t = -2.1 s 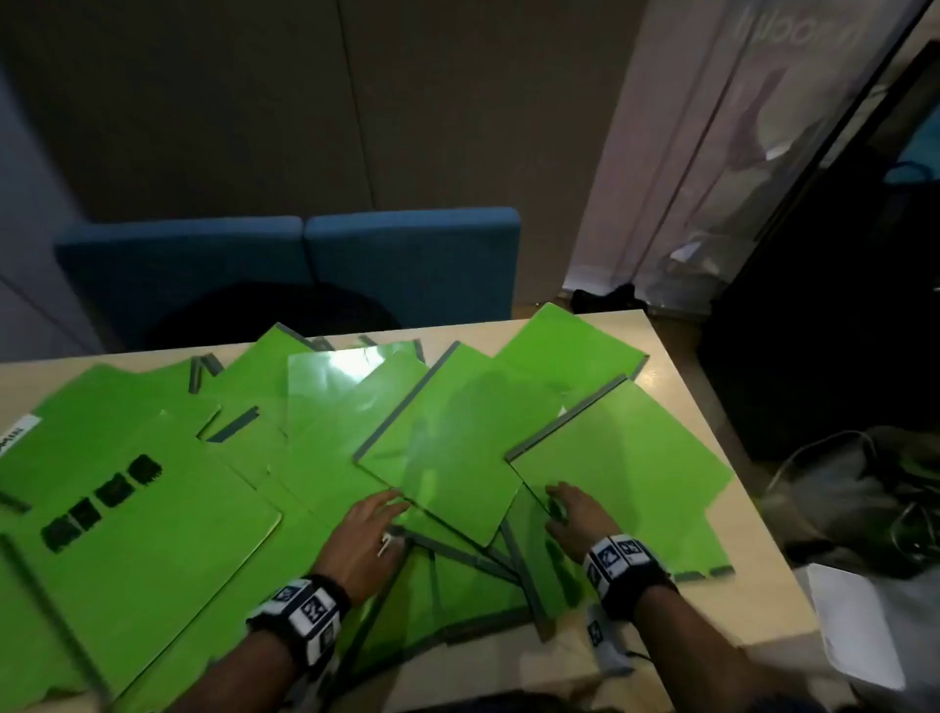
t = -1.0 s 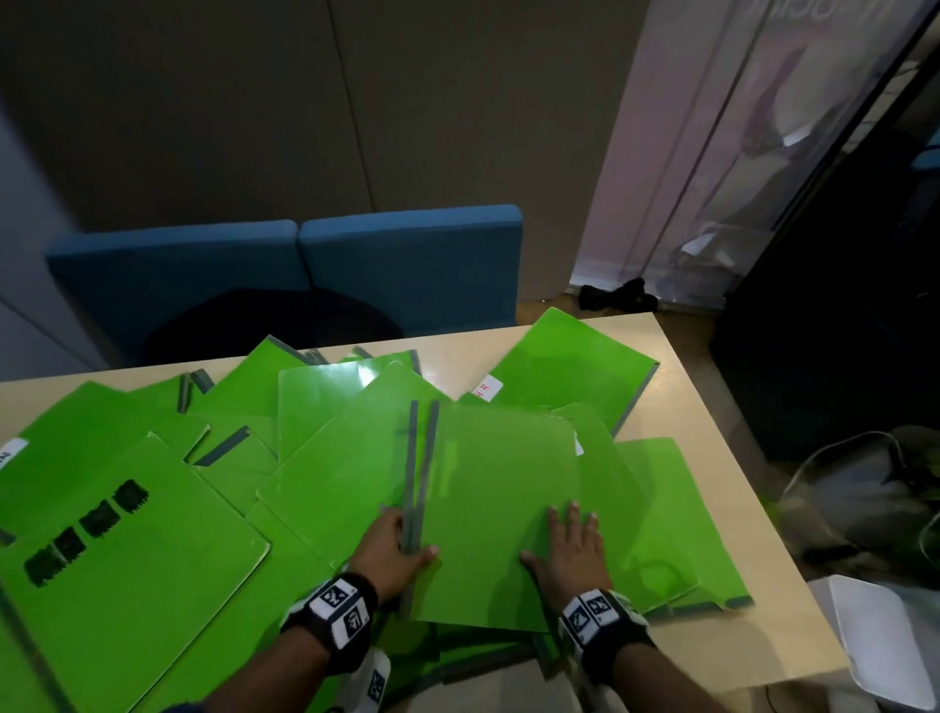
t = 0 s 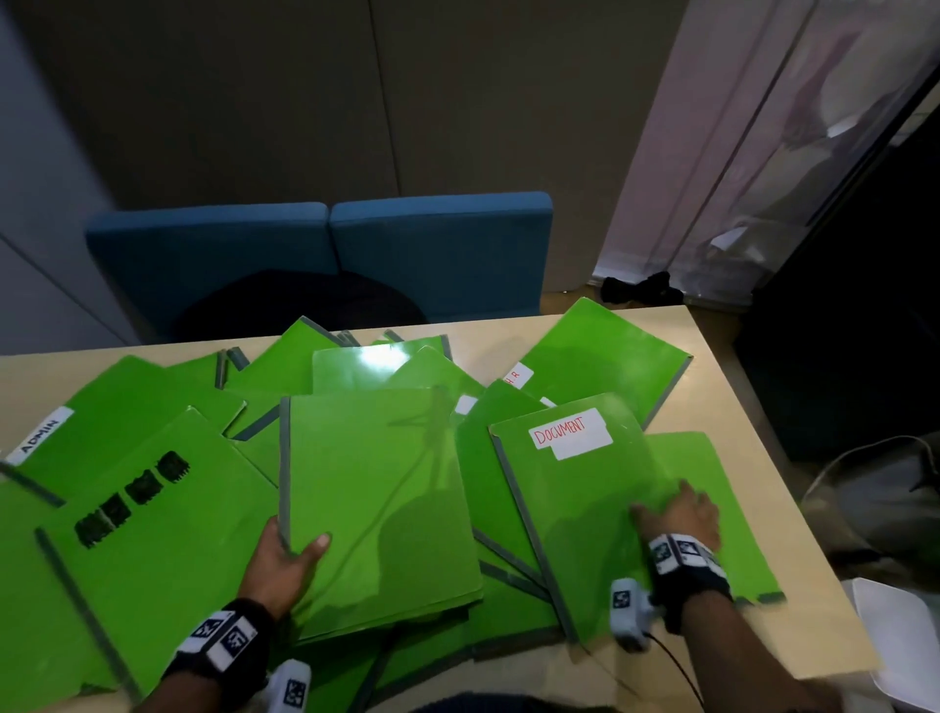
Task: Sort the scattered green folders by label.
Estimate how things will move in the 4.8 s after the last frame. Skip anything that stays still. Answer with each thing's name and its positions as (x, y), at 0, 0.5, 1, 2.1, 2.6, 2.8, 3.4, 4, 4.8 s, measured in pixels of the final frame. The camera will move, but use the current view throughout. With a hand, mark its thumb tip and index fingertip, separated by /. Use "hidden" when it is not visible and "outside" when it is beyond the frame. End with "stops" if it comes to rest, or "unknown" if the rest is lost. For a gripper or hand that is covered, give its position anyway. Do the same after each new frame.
plain green folder with grey spine: (379, 507) (346, 515) (337, 517) (323, 530) (254, 550) hidden hidden hidden hidden
green folder labelled DOCUMENT: (587, 515) (576, 509) (536, 505) (533, 517) (361, 515) (296, 542) (241, 553) (251, 560) (243, 569)
green folder with long H.R label: (488, 456) (488, 456) (488, 456) (488, 456) (488, 456) (488, 456) (493, 533) (546, 548) (472, 565)
left hand: (329, 536)/(290, 515) (295, 544)/(240, 527) (292, 552)/(247, 550) (273, 573)/(224, 555) (256, 547)/(222, 527) (279, 568)/(218, 544) (201, 593)/(148, 577) (208, 603)/(154, 593) (213, 609)/(154, 603)
right hand: (629, 507)/(684, 485) (621, 508)/(669, 468) (581, 492)/(613, 444) (596, 468)/(599, 463) (426, 476)/(458, 459) (382, 499)/(406, 463) (546, 502)/(582, 459) (571, 479)/(590, 442) (527, 478)/(524, 455)

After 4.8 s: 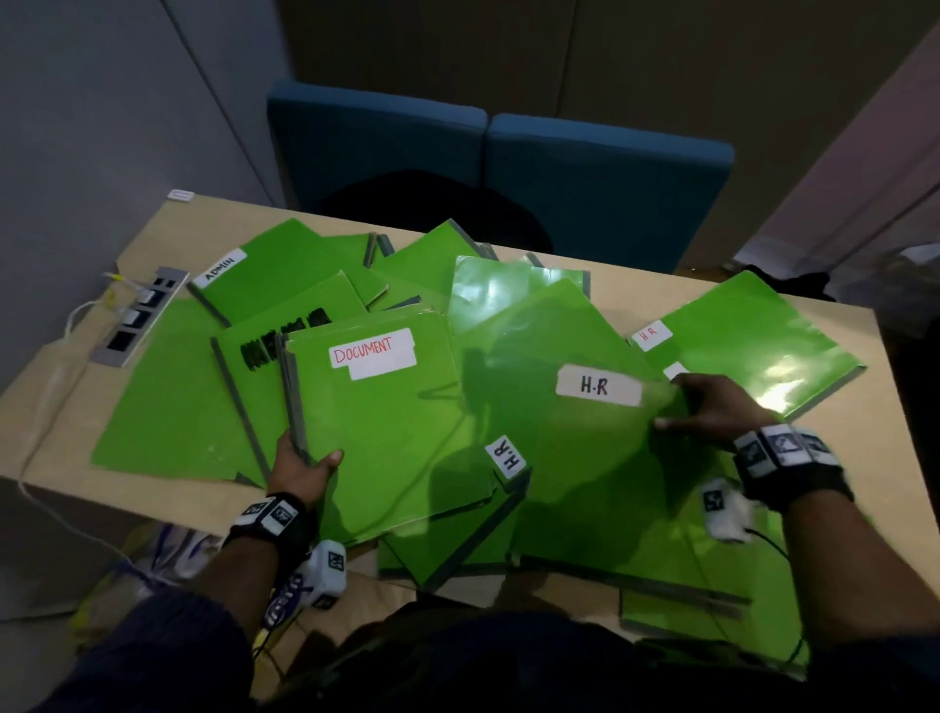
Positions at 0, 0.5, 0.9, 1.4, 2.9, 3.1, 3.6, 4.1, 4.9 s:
green folder labelled DOCUMENT: (385, 423) (320, 430) hidden hidden hidden hidden hidden hidden hidden
green folder with long H.R label: (632, 482) (411, 417) (389, 437) (395, 442) (393, 440) (395, 440) (335, 452) hidden hidden
green folder with bold H.R corner label: (521, 368) (521, 368) (532, 373) (570, 421) (739, 571) (736, 528) (452, 429) (416, 441) (425, 448)
green folder with small white scuff: hidden hidden hidden hidden (525, 408) (525, 408) (529, 405) (533, 402) (546, 407)
left hand: (340, 451)/(294, 430) (314, 425)/(310, 428) (336, 455)/(301, 426) (338, 459)/(301, 430) (335, 457)/(305, 434) (335, 459)/(304, 435) (334, 447)/(305, 428) (343, 455)/(308, 425) (340, 459)/(309, 435)
right hand: (660, 431)/(663, 408) (482, 383)/(491, 368) (520, 440)/(521, 396) (581, 436)/(568, 362) (722, 535)/(731, 461) (738, 475)/(729, 440) (498, 387)/(530, 372) (587, 408)/(613, 393) (579, 434)/(608, 406)

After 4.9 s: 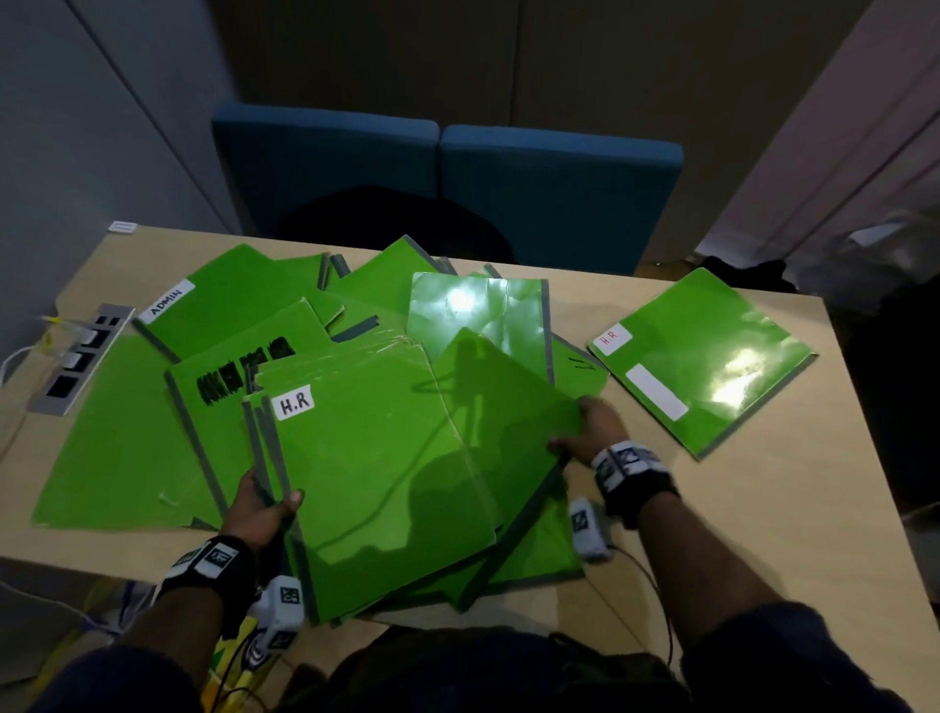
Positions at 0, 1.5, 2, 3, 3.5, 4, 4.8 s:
green folder with bold H.R corner label: (382, 478) (377, 484) (377, 482) (467, 449) (461, 457) (456, 447) (446, 456)
green folder with red H.R label and blank sticker: (702, 362) (793, 533) (862, 563) (862, 563) (753, 420) (745, 338) hidden
green folder with small white scuff: (511, 419) (559, 480) (630, 465) (700, 547) (727, 539) (735, 456) (666, 316)
left hand: (301, 493)/(267, 470) (300, 494)/(273, 473) (301, 494)/(276, 473) (414, 455)/(372, 464) (403, 461)/(367, 463) (395, 458)/(373, 453) (396, 467)/(370, 454)
right hand: (544, 445)/(572, 413) (633, 466)/(697, 431) (724, 443)/(754, 427) (713, 514)/(772, 468) (782, 479)/(783, 475) (781, 399)/(789, 381) (766, 323)/(791, 318)

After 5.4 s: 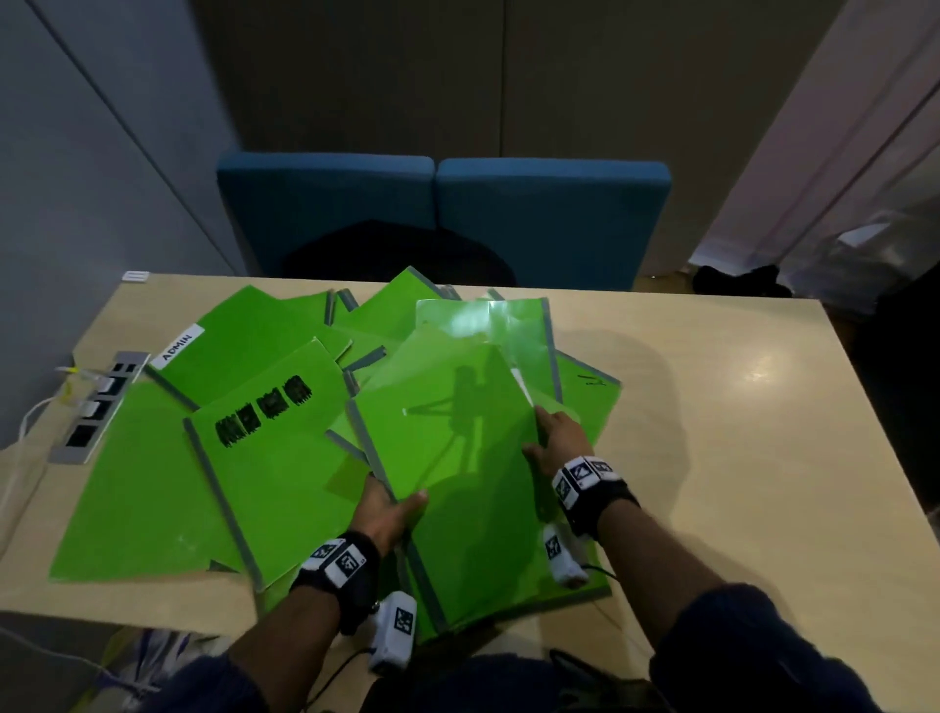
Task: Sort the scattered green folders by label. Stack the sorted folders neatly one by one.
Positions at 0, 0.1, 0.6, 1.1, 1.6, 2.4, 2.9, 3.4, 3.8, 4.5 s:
green folder with small white scuff: (458, 485) (466, 485) (559, 465) (601, 472) (618, 472) (579, 456) (577, 473) stops
green folder with black scribbles: (282, 459) (282, 459) (282, 459) (282, 459) (282, 459) (334, 470) (339, 484) (344, 496) (352, 496) (290, 544)
left hand: (431, 485)/(403, 474) (427, 497)/(406, 474) (508, 462)/(491, 429) (554, 450)/(519, 423) (566, 443)/(532, 405) (331, 518)/(269, 508) (316, 539)/(282, 570) (324, 571)/(322, 583) (345, 544)/(337, 570) (242, 612)/(204, 640)
right hand: (522, 446)/(537, 405) (530, 450)/(545, 414) (642, 454)/(667, 456) (676, 448)/(692, 447) (676, 469)/(673, 460) (632, 454)/(632, 453) (628, 463)/(629, 467) stops

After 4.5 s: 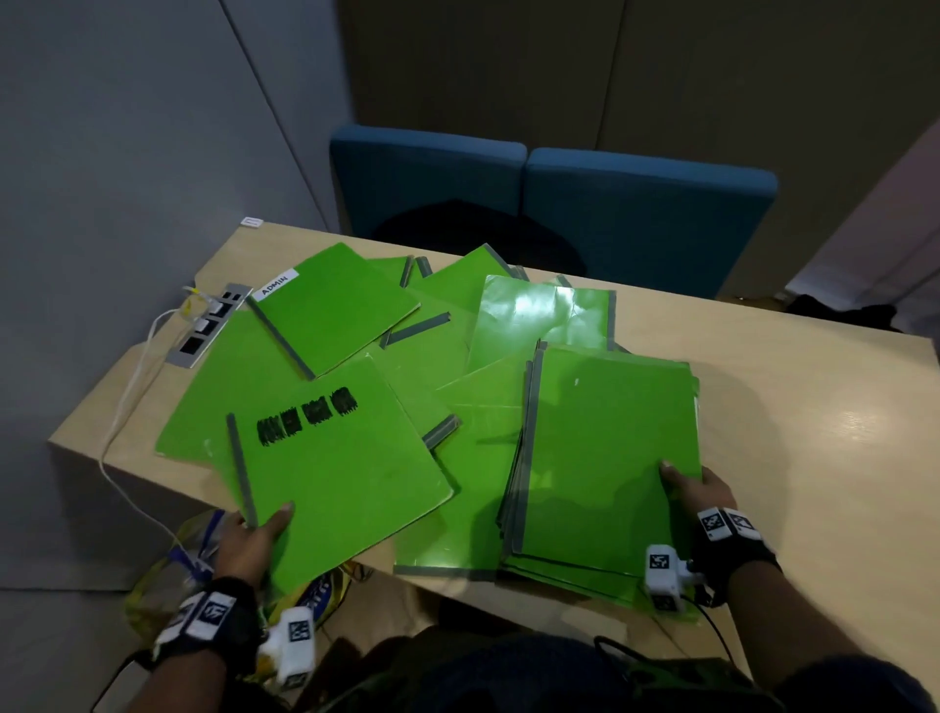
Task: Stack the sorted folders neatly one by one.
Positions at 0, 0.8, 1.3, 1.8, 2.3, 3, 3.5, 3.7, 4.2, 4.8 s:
green folder with black scribbles: (338, 468) (381, 444) (365, 444) (331, 461) (246, 496) (404, 210) (597, 451) (606, 474) (661, 484) (671, 496)
plain green folder with grey spine: (470, 500) (470, 500) (470, 500) (470, 500) (470, 500) (470, 500) (470, 500) (470, 500) (493, 490) (441, 423)
left hand: (292, 507)/(259, 524) (366, 492)/(371, 518) (350, 466)/(339, 501) (304, 501)/(270, 543) (232, 538)/(228, 585) (350, 280)/(336, 265) (540, 457)/(511, 418) (545, 469)/(511, 427) (441, 491)/(403, 485) (369, 435)/(335, 438)
right hand: (662, 464)/(668, 473) (661, 463)/(667, 476) (664, 464)/(669, 474) (665, 463)/(669, 472) (664, 463)/(666, 470) (663, 461)/(666, 475) (695, 462)/(675, 490) (661, 472)/(669, 483) (726, 495)/(731, 495) (734, 504)/(742, 506)

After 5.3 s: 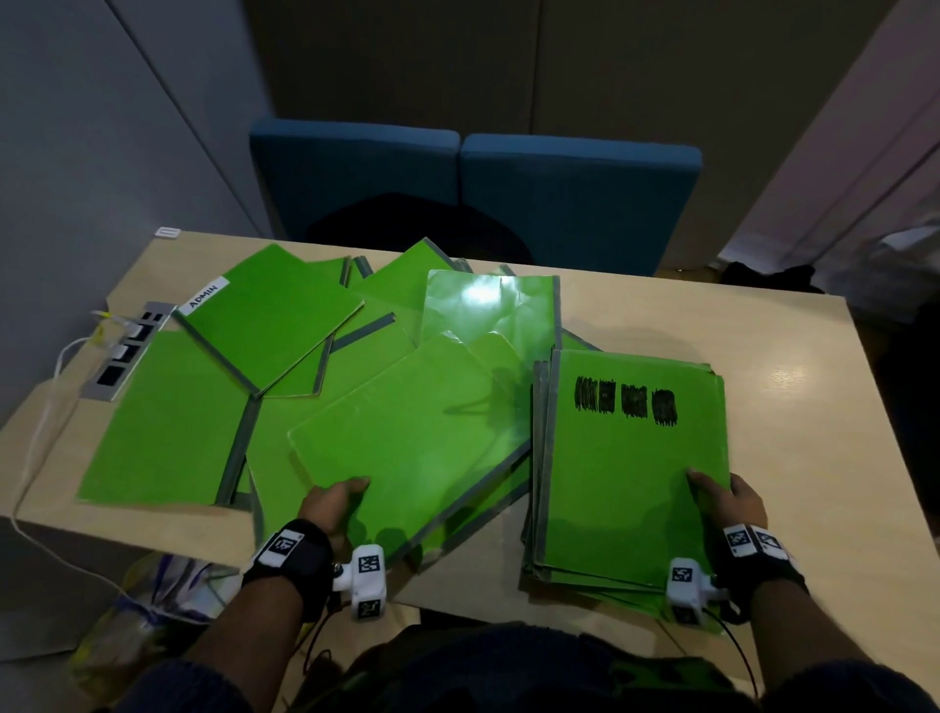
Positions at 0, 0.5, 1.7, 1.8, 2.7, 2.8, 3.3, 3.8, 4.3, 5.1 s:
plain green folder with grey spine: (408, 448) (396, 398) (620, 474) (620, 481) (675, 482) (676, 482) (679, 482) (697, 486) (713, 493) hidden
plain green folder with grey spine: (492, 478) (494, 454) hidden hidden hidden hidden hidden hidden hidden hidden
glossy green folder with grey spine: (492, 312) (492, 312) (492, 312) (492, 312) (476, 397) (473, 397) (473, 390) (463, 321) hidden hidden
green folder with small pen marks: (604, 353) (604, 353) (604, 353) (604, 353) (604, 353) (604, 353) (604, 353) (608, 367) (655, 287) (718, 478)
left hand: (372, 482)/(342, 499) (362, 432)/(337, 412) (537, 429)/(506, 427) (553, 448)/(524, 438) (505, 460)/(558, 457) (521, 456)/(556, 457) (509, 451)/(553, 418) (559, 383)/(593, 334) (599, 290)/(601, 268) (597, 434)/(588, 404)
right hand: (691, 472)/(698, 476) (690, 468)/(699, 476) (705, 459)/(718, 484) (701, 462)/(712, 484) (746, 473)/(747, 496) (745, 471)/(747, 494) (752, 470)/(751, 491) (782, 474)/(777, 505) (784, 484)/(779, 507) (762, 490)/(754, 519)

